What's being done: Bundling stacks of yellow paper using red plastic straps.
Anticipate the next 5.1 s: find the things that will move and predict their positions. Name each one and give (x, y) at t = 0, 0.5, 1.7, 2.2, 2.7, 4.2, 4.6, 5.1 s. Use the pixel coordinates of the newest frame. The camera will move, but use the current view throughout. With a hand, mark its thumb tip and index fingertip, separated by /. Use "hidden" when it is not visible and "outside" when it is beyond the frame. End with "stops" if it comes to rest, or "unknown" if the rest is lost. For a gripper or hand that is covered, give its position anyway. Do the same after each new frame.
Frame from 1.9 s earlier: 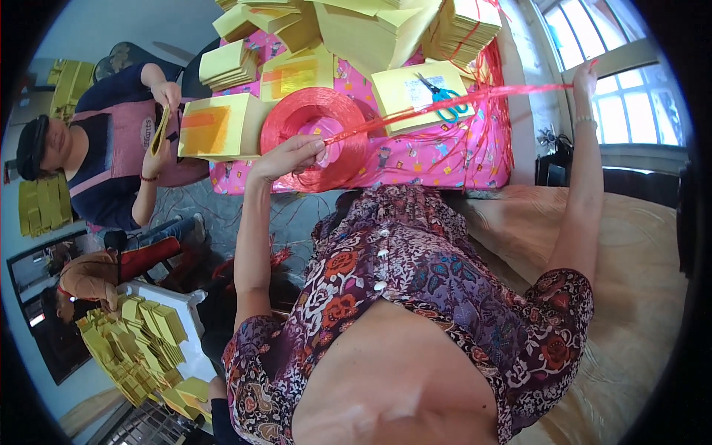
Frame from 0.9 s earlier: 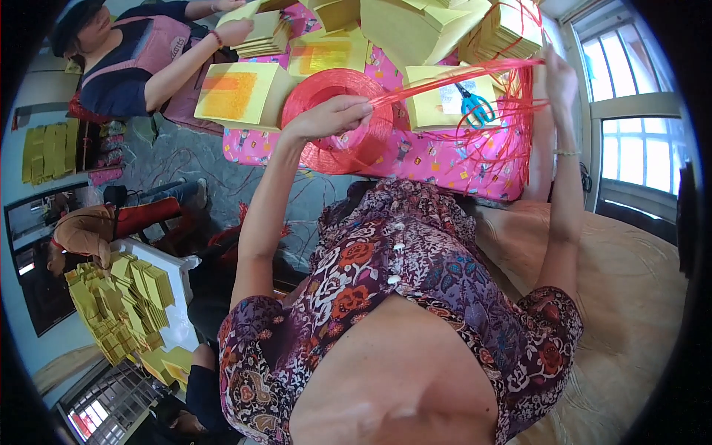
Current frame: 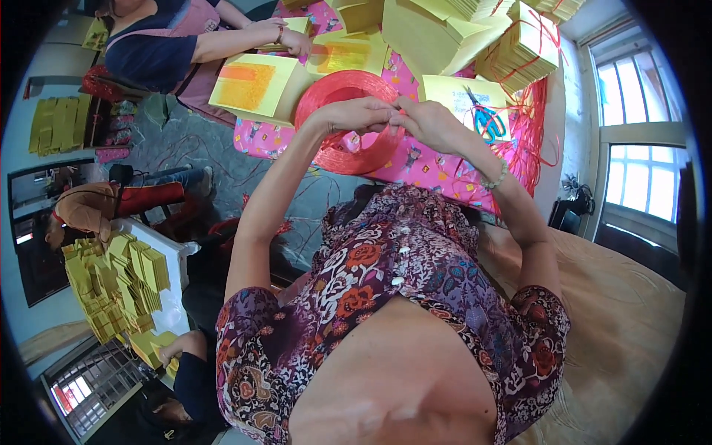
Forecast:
bunch of red plastic straps: (398, 111) (391, 102) (407, 70) (467, 78) (520, 118) (438, 118) (435, 95) (459, 112)
left hand: (395, 117)/(390, 134) (379, 102)/(375, 115) (403, 74)/(410, 76) (459, 86)/(460, 104) (403, 123)/(389, 138) (410, 115)/(399, 130) (408, 107)/(397, 124) (396, 121)/(385, 134)
right hand: (396, 117)/(404, 112) (410, 94)/(413, 79) (403, 83)/(402, 85) (487, 24)/(472, 31) (653, 136)/(647, 131) (483, 84)/(480, 77) (459, 72)/(465, 86) (523, 82)/(528, 86)

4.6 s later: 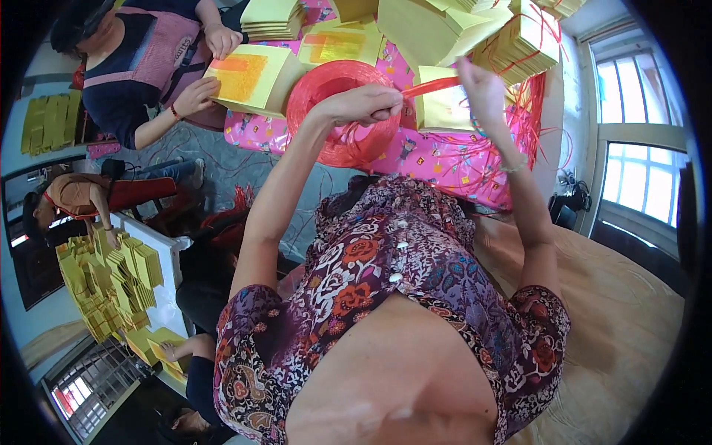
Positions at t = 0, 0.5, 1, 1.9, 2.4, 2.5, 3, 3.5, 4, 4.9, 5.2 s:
bunch of red plastic straps: (432, 86) (456, 103) (403, 103) (390, 70) (431, 56) (444, 51) (487, 76) (457, 129) (439, 96) (376, 132) (455, 96)
left hand: (404, 98)/(392, 115) (391, 112)/(380, 125) (402, 98)/(393, 115) (388, 64)/(403, 66) (404, 58)/(420, 60) (423, 63)/(434, 65) (409, 103)/(397, 121) (388, 115)/(377, 129) (425, 101)/(412, 118) (430, 101)/(416, 116) (401, 109)/(391, 123)
right hand: (457, 63)/(463, 78) (522, 75)/(526, 79) (405, 110)/(412, 110) (397, 94)/(394, 90) (424, 72)/(413, 79) (441, 57)/(425, 66) (607, 56)/(602, 58) (549, 109)/(555, 116) (453, 77)/(451, 87) (427, 79)/(425, 93) (521, 74)/(518, 82)

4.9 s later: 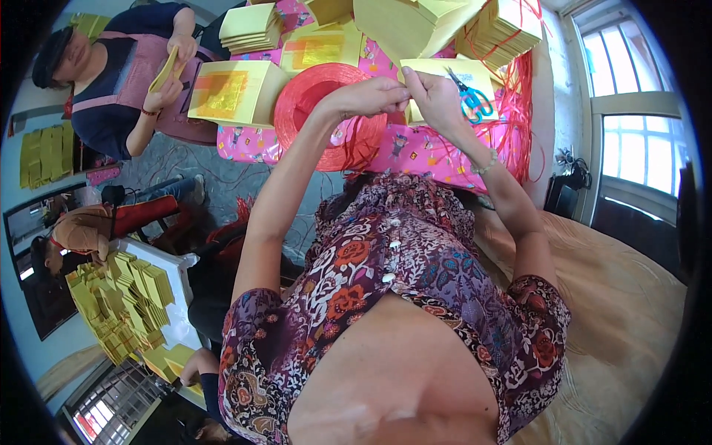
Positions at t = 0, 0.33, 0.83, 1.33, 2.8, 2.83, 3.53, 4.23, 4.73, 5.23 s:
bunch of red plastic straps: (362, 133) (439, 87) (392, 95) (390, 88) (373, 71) (373, 71) (489, 82) (439, 134) (433, 79) (449, 113)
left hand: (412, 95)/(401, 113) (385, 107)/(376, 122) (398, 106)/(388, 121) (370, 91)/(367, 104) (348, 57)/(368, 53) (349, 57)/(369, 53) (438, 108)/(431, 127) (373, 123)/(361, 137) (408, 98)/(396, 117) (359, 121)/(350, 136)
right hand: (406, 74)/(407, 88) (504, 56)/(503, 65) (401, 102)/(400, 92) (411, 96)/(418, 99) (383, 94)/(384, 93) (383, 93)/(385, 92) (571, 34)/(562, 37) (539, 97)/(544, 99) (463, 54)/(462, 58) (546, 94)/(554, 98)

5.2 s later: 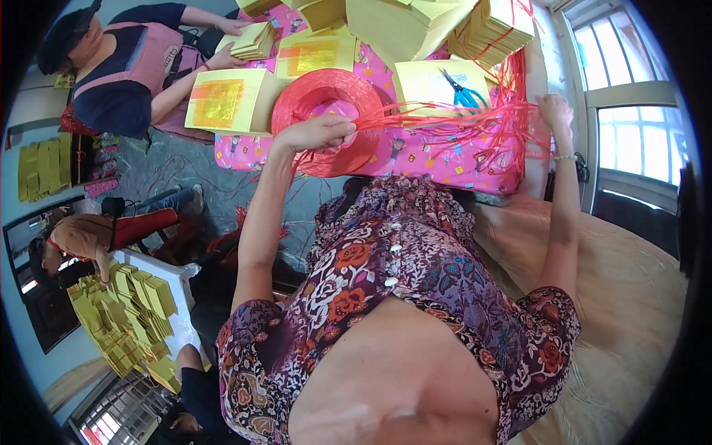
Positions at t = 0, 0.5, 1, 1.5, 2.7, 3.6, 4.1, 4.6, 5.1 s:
bunch of red plastic straps: (445, 116) (391, 108) (393, 98) (378, 80) (396, 65) (473, 113) (407, 108) (449, 84) (417, 108)
left hand: (356, 127)/(348, 143) (391, 112)/(381, 127) (379, 106)/(371, 122) (358, 78)/(358, 93) (348, 64)/(365, 66) (359, 124)/(349, 141) (406, 108)/(392, 123) (380, 107)/(370, 123) (378, 110)/(367, 126)
right hand: (539, 91)/(548, 94) (397, 80)/(407, 94) (406, 90)/(403, 74) (399, 92)/(406, 93) (397, 83)/(390, 91) (578, 100)/(574, 99) (424, 86)/(420, 81) (526, 51)/(526, 61) (482, 67)/(480, 61)

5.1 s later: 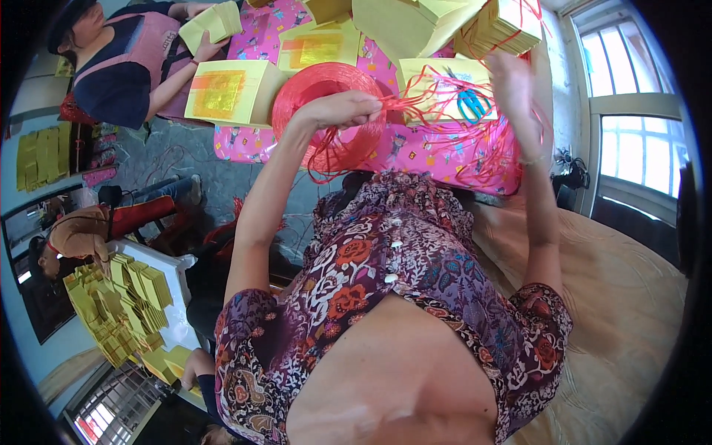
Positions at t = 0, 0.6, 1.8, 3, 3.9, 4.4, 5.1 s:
bunch of red plastic straps: (423, 106) (435, 78) (403, 74) (438, 37) (471, 100) (419, 113) (463, 71)
left hand: (384, 105)/(371, 121) (377, 100)/(370, 115) (377, 75)/(385, 88) (413, 67)/(427, 75) (362, 133)/(352, 147) (396, 111)/(385, 125) (399, 101)/(387, 115)
right hand: (491, 70)/(489, 63) (490, 49)/(492, 63) (421, 82)/(427, 89) (440, 50)/(426, 58) (580, 71)/(578, 76) (495, 68)/(492, 60) (545, 39)/(543, 53)

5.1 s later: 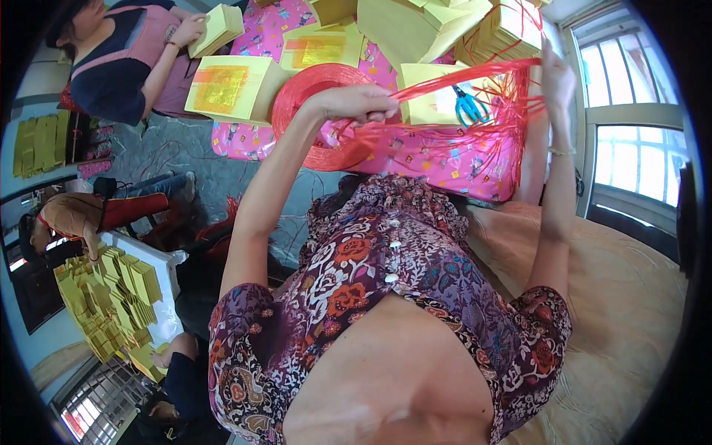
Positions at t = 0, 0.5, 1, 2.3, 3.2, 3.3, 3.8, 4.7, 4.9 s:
bunch of red plastic straps: (462, 76) (441, 114) (422, 86) (408, 70) (402, 68) (419, 59) (470, 63) (376, 127) (452, 72)
left hand: (398, 103)/(385, 117) (380, 119)/(369, 132) (408, 102)/(395, 116) (388, 69)/(395, 72) (388, 57)/(400, 56) (394, 56)/(411, 59) (407, 104)/(395, 121) (439, 88)/(423, 108) (443, 82)/(431, 103)
right hand: (543, 46)/(540, 60) (540, 89)/(544, 93) (446, 57)/(447, 69) (410, 85)/(411, 91) (399, 80)/(395, 85) (412, 67)/(401, 72) (584, 27)/(581, 33) (429, 73)/(427, 74) (464, 42)/(470, 56)

